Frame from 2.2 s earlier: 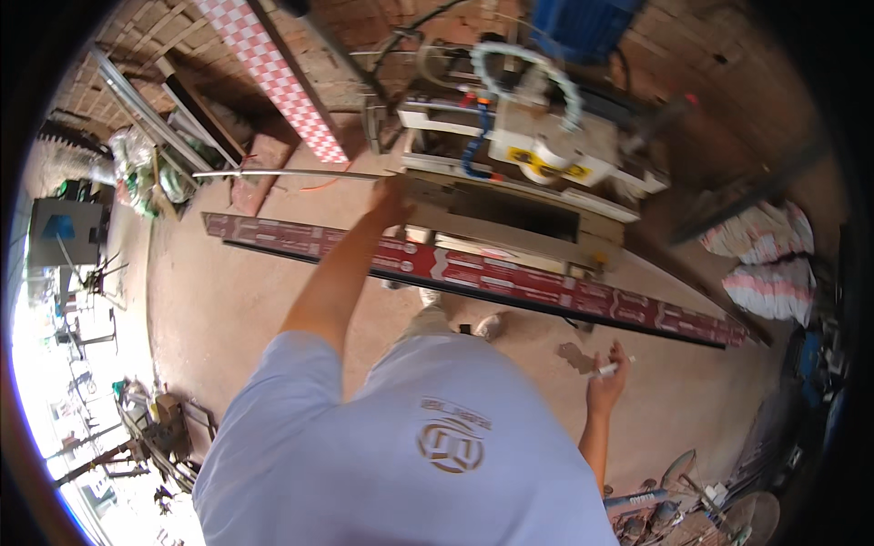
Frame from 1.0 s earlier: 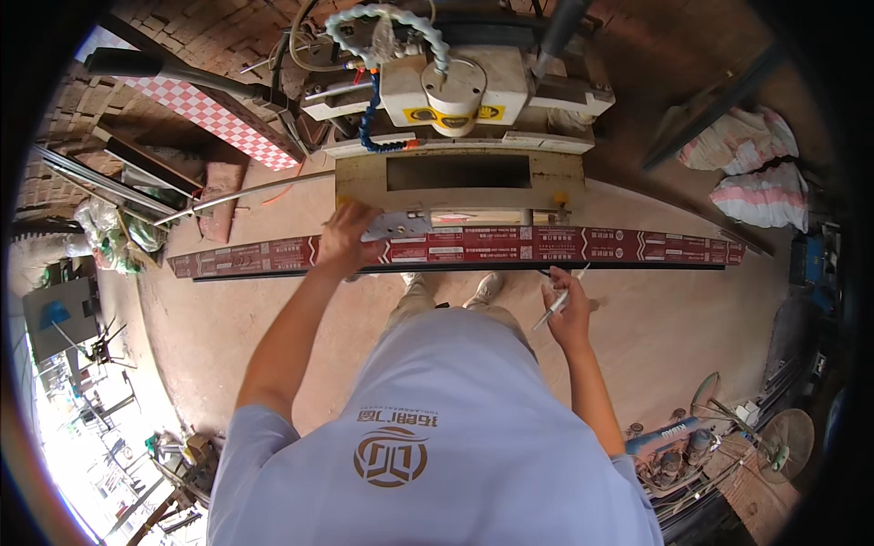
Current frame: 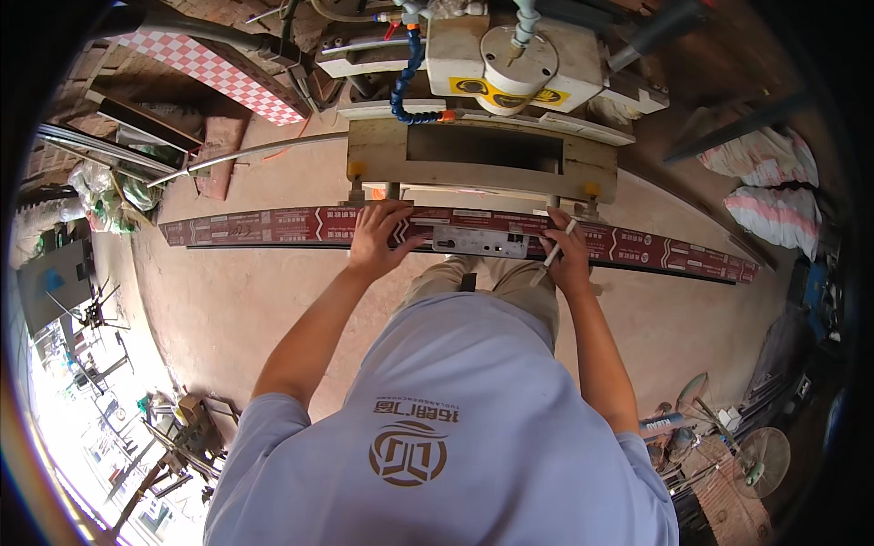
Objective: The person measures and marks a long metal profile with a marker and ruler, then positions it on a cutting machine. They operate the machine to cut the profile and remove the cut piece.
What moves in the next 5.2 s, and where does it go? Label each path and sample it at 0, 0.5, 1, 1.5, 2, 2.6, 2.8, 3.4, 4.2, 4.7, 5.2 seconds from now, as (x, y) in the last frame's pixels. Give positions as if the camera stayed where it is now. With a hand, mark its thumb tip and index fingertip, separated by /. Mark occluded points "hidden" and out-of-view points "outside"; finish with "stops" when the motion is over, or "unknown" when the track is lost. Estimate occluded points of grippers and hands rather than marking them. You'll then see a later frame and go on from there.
left hand: (422, 240)/(415, 210) (408, 225)/(407, 218) stops
right hand: (545, 240)/(550, 235) (542, 235)/(547, 230) (538, 227)/(542, 221) stops

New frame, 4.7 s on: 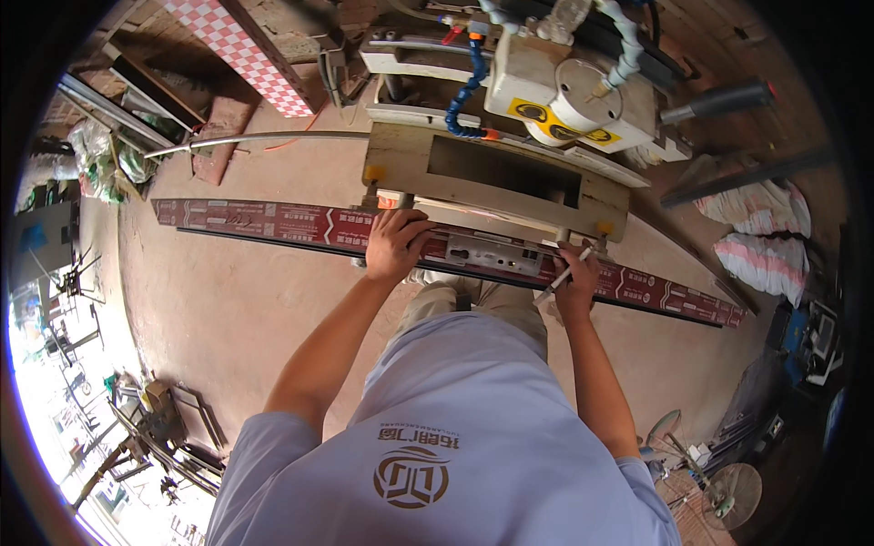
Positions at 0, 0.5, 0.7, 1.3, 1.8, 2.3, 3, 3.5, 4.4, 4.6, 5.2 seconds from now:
white marker pen: (563, 276) (557, 277) (558, 276) (559, 276) (558, 277) (557, 277) (559, 279) (560, 282) (565, 278) (566, 278) (584, 282)
left hand: (428, 234)/(431, 224) (425, 234)/(427, 224) (424, 234)/(426, 224) (424, 235)/(426, 226) (423, 233)/(425, 225) (423, 233)/(425, 226) (425, 234)/(427, 225) (425, 239)/(427, 226) (413, 246)/(423, 213) (413, 245)/(421, 212) (454, 292)/(449, 291)
right hand: (558, 261)/(562, 252) (552, 262)/(559, 253) (553, 262)/(559, 253) (553, 262)/(559, 254) (552, 261)/(558, 253) (553, 261)/(558, 254) (555, 262)/(559, 254) (556, 265)/(561, 258) (554, 264)/(562, 253) (555, 264)/(563, 252) (572, 269)/(586, 256)

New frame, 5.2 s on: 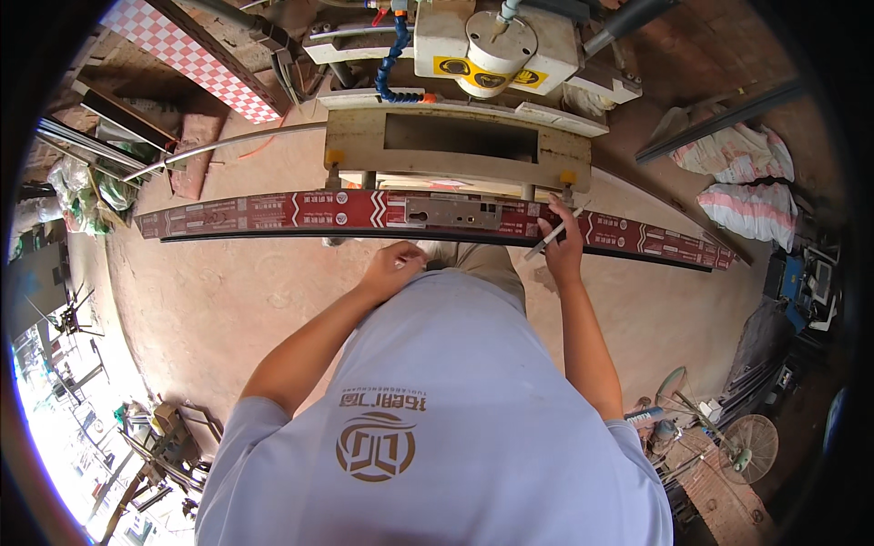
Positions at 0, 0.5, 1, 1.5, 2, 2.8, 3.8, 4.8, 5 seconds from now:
silver metal mortise lock body: (453, 213) (456, 216) (458, 213) (453, 211) (446, 208) stops
white marker pen: (553, 233) (554, 235) (557, 236) (464, 221) (447, 230) (453, 220) (434, 230) (459, 229) (452, 235)
left hand: (423, 259)/(419, 259) (452, 220)/(447, 233) (458, 217)/(457, 233) (452, 222)/(456, 235) (449, 228)/(453, 237) (452, 226)/(456, 237) (463, 246)/(457, 242) (450, 225)/(456, 233) (451, 228)/(456, 237)
right hand: (539, 222)/(551, 206) (541, 224)/(551, 207) (549, 212)/(552, 195) (442, 222)/(444, 215) (434, 229)/(429, 221) (437, 224)/(436, 217) (427, 229)/(430, 225) (443, 231)/(435, 220) (438, 235)/(431, 224)

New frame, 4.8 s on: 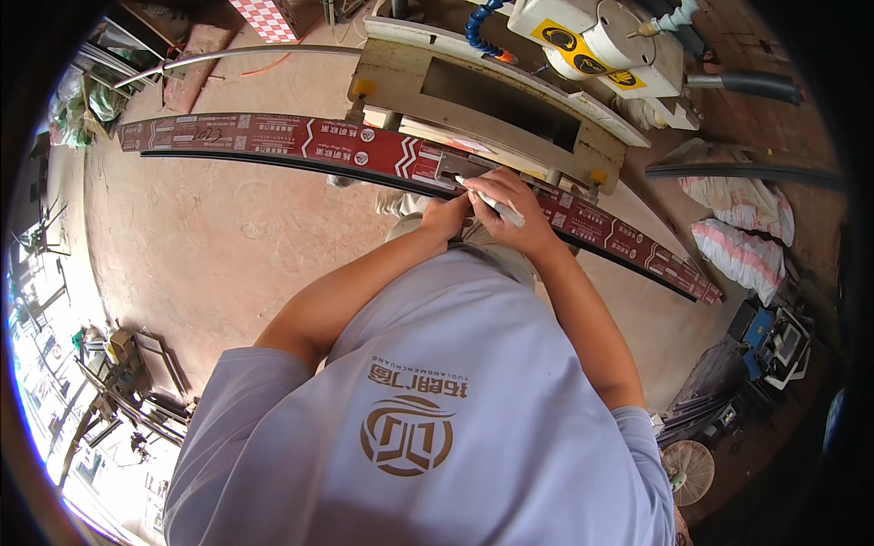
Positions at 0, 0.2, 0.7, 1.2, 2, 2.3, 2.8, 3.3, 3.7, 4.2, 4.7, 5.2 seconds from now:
silver metal mortise lock body: (467, 169) (467, 169) (467, 168) (467, 167) (463, 166) (455, 167) (467, 167) (465, 165) (464, 163) (467, 167) (486, 178) (483, 176)
white marker pen: (492, 201) (483, 205) (475, 206) (475, 208) (475, 206) (475, 174) (496, 165) (494, 172) (479, 191) (500, 188) (546, 199) (525, 211)
right hand: (474, 198)/(468, 185) (467, 201)/(464, 188) (461, 201)/(456, 188) (461, 201)/(456, 189) (465, 198)/(464, 190) (460, 182)/(462, 178) (476, 172)/(473, 170) (473, 176)/(471, 172) (461, 192)/(455, 181) (480, 184)/(476, 174) (526, 194)/(522, 186) (509, 206)/(507, 196)

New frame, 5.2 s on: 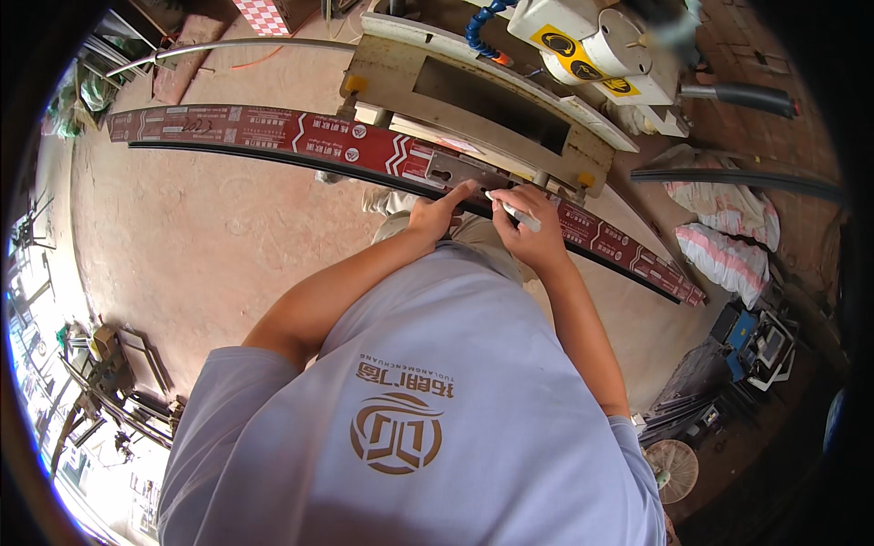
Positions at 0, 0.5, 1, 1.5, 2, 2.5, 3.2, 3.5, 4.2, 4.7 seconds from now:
white marker pen: (513, 212) (508, 197) (508, 208) (492, 210) (513, 202) (552, 220) (521, 214) (509, 204) (516, 205) (522, 214)
right hand: (498, 206)/(496, 196) (492, 197)/(491, 191) (492, 202)/(492, 192) (482, 203)/(487, 200) (497, 200)/(495, 191) (533, 211)/(532, 201) (505, 210)/(505, 199) (496, 204)/(497, 197) (499, 202)/(500, 196) (506, 208)/(504, 197)

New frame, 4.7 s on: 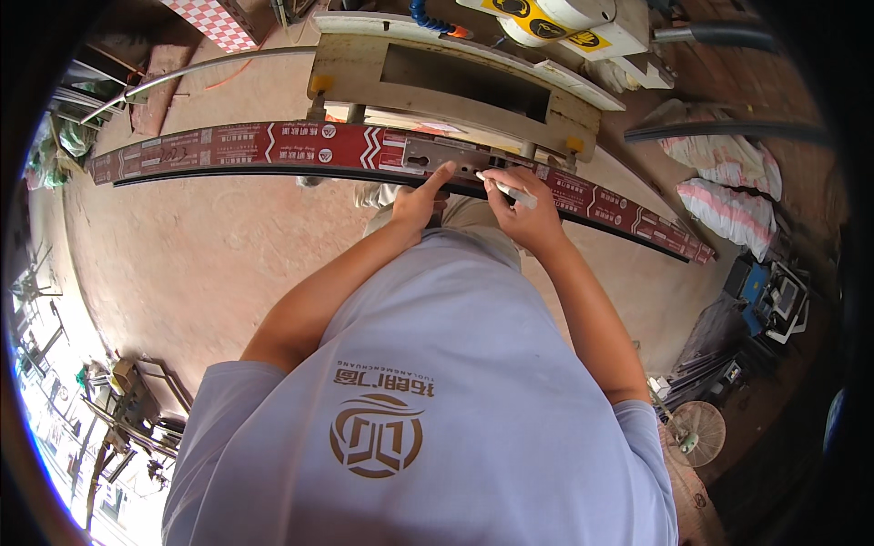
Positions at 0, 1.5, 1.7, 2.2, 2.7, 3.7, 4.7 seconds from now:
silver metal mortise lock body: (455, 160) (334, 107) (309, 115) (477, 245) (568, 275) (490, 409) (433, 440)
white marker pen: (508, 190) (573, 207) (578, 214) (559, 193) (604, 206) (554, 382) hidden
left hand: (450, 167)/(443, 182) (333, 134)/(306, 113) (308, 143)/(292, 135) (471, 187)/(471, 188) (574, 217)/(550, 224) (517, 383)/(495, 371) (449, 423)/(444, 409)
right hand: (490, 186)/(486, 174) (575, 191)/(557, 184) (565, 188)/(548, 178) (542, 188)/(553, 169) (568, 200)/(584, 198) (578, 379)/(543, 379) (425, 454)/(437, 458)

